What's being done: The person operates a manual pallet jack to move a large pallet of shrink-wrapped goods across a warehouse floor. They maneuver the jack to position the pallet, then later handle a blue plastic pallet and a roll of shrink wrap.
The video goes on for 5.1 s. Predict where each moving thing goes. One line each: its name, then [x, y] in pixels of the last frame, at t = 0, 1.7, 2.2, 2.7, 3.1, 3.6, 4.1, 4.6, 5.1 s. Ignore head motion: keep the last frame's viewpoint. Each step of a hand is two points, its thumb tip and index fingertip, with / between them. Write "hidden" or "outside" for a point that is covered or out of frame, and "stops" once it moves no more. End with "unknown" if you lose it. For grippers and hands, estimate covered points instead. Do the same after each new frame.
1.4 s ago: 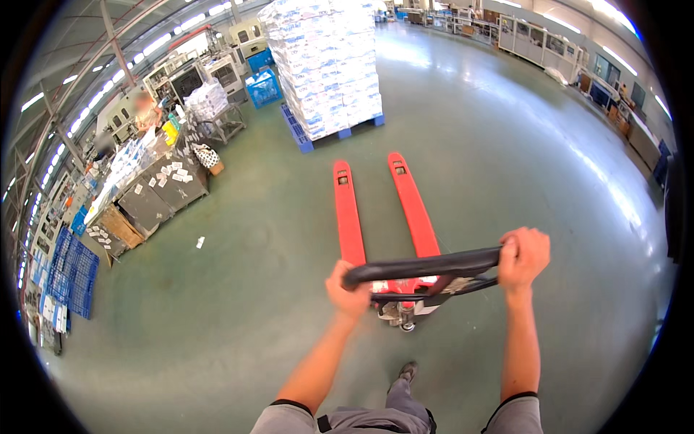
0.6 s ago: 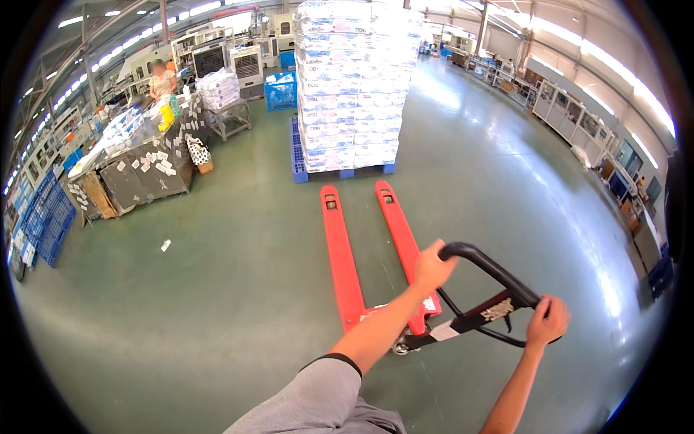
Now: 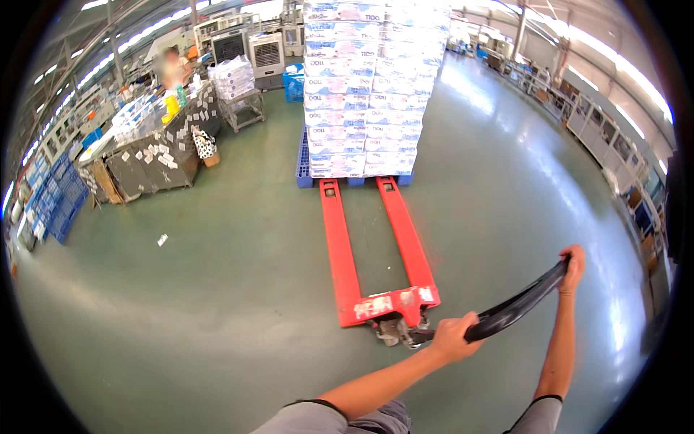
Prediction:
red manual pallet jack: [390, 304] [346, 137] [367, 149] [385, 151] [388, 149] [383, 150] [391, 139] [381, 147] [375, 142]
left hand: [482, 331]/[473, 325] [340, 207]/[335, 206] [337, 254]/[337, 252] [360, 263]/[360, 261] [359, 253]/[356, 250] [365, 265]/[360, 262] [363, 203]/[353, 199] [357, 259]/[349, 255] [352, 232]/[347, 229]
right hand: [573, 254]/[564, 256] [404, 199]/[416, 201] [410, 261]/[412, 260] [406, 261]/[407, 260] [409, 247]/[410, 246] [401, 265]/[403, 264] [399, 199]/[402, 192] [407, 252]/[407, 249] [411, 230]/[412, 225]

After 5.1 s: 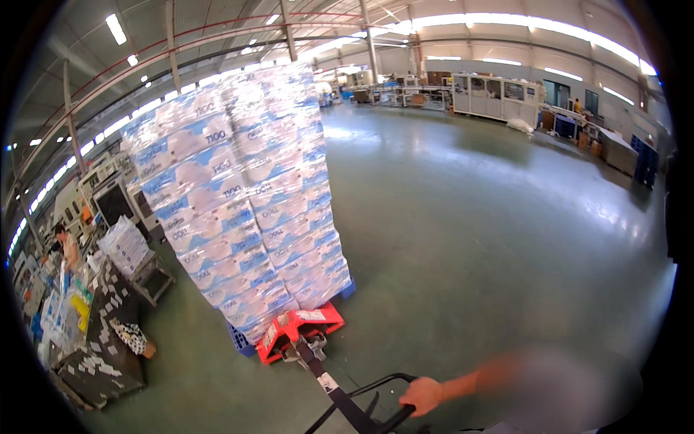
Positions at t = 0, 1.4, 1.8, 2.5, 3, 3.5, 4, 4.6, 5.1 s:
red manual pallet jack: [298, 332] [281, 349] [277, 362] [285, 367] [289, 351] [292, 354] [288, 352] [299, 350] [315, 356]
left hand: outside outside outside outside outside outside outside outside [352, 426]/outside
right hand: [409, 413]/[406, 405] [411, 415]/[407, 404] [410, 407]/[406, 396] [398, 401]/[396, 387] [440, 433]/[443, 425] [408, 404]/[404, 393] [416, 410]/[415, 402] outside/[441, 431] [383, 396]/[401, 390]

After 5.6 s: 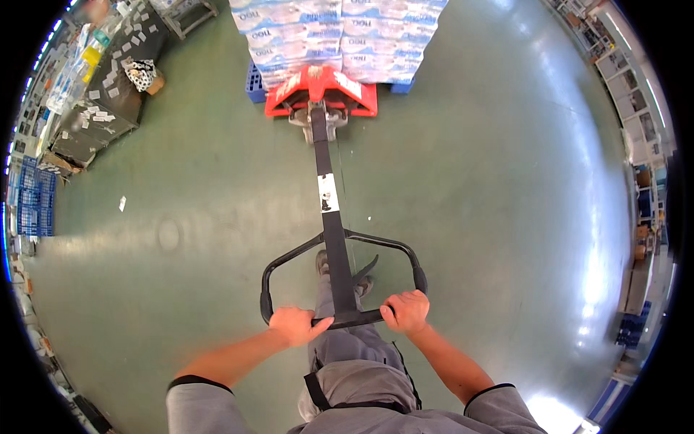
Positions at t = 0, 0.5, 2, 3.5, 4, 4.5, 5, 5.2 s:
red manual pallet jack: [319, 106] [327, 108] [344, 115] [328, 108] [304, 161] [255, 182] [254, 196] [265, 212]
blue pallet of shrink-wrapped tissue packs: [339, 35] [339, 35] [339, 35] outside outside outside outside outside
left hand: [329, 322]/[306, 327] [330, 315]/[314, 328] [324, 309]/[307, 321] [329, 305]/[315, 315] [330, 284]/[315, 293] [280, 291]/[273, 280] [250, 291]/[241, 278] [248, 296]/[239, 285]
right hand: [380, 305]/[393, 310] [367, 309]/[381, 316] [372, 303]/[385, 308] [368, 298]/[375, 299] [383, 269]/[390, 266] [345, 280]/[359, 279] [305, 298]/[320, 294] [300, 310]/[315, 306]

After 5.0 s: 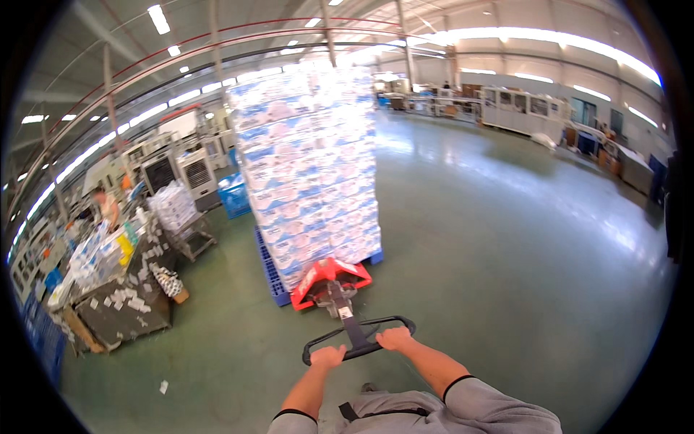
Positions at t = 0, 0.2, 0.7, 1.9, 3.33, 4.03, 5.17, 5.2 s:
red manual pallet jack: [332, 285] [340, 290] [357, 280] [342, 242] hidden [433, 303] [469, 310] [472, 307]
blue pallet of shrink-wrapped tissue packs: [312, 176] [315, 183] [321, 170] [329, 170] hidden [357, 174] [379, 174] [383, 171]
left hand: [343, 348]/[332, 356] [342, 355]/[331, 364] [344, 359]/[333, 373] [315, 315]/[301, 314] unknown
right hand: [379, 336]/[387, 340] [379, 343]/[388, 348] [381, 345]/[391, 352] [356, 282]/[362, 288] outside [547, 401]/[542, 405] outside outside

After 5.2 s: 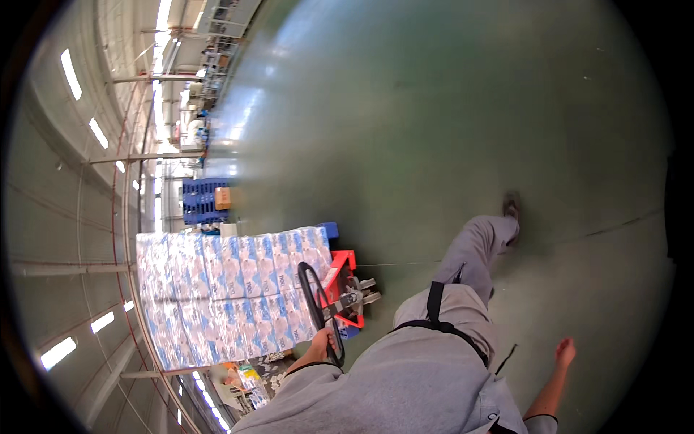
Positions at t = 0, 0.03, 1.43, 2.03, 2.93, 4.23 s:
red manual pallet jack: [342, 293] [341, 288] [266, 326] [271, 338] [256, 318] [257, 264]
blue pallet of shrink-wrapped tissue packs: [228, 295] [226, 291] [214, 322] [217, 330] [197, 310] [190, 278]
left hand: [333, 333]/[330, 337] [332, 330]/[329, 334] [296, 297]/[298, 304] [296, 320]/[296, 327] [296, 337]/[294, 343] [282, 264]/[277, 268]
right hand: [573, 337]/[567, 339] [568, 340]/[562, 343] [268, 279]/[268, 276] [277, 299]/[281, 291] [282, 318]/[286, 300] [265, 234]/[272, 226]

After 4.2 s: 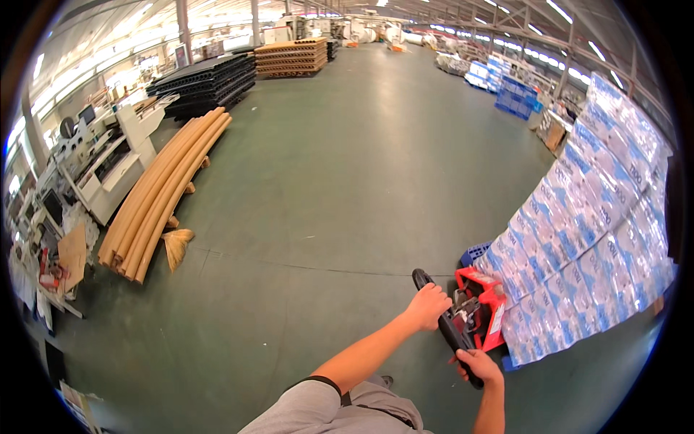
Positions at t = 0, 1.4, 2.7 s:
red manual pallet jack: [477, 309] [543, 340] [527, 262]
blue pallet of shrink-wrapped tissue packs: [591, 239] [620, 247] [593, 182]
left hand: [435, 315]/[441, 309] [473, 406]/[479, 400] [563, 243]/[562, 233]
right hand: [458, 353]/[453, 364] [512, 433]/[511, 425] [620, 277]/[614, 281]

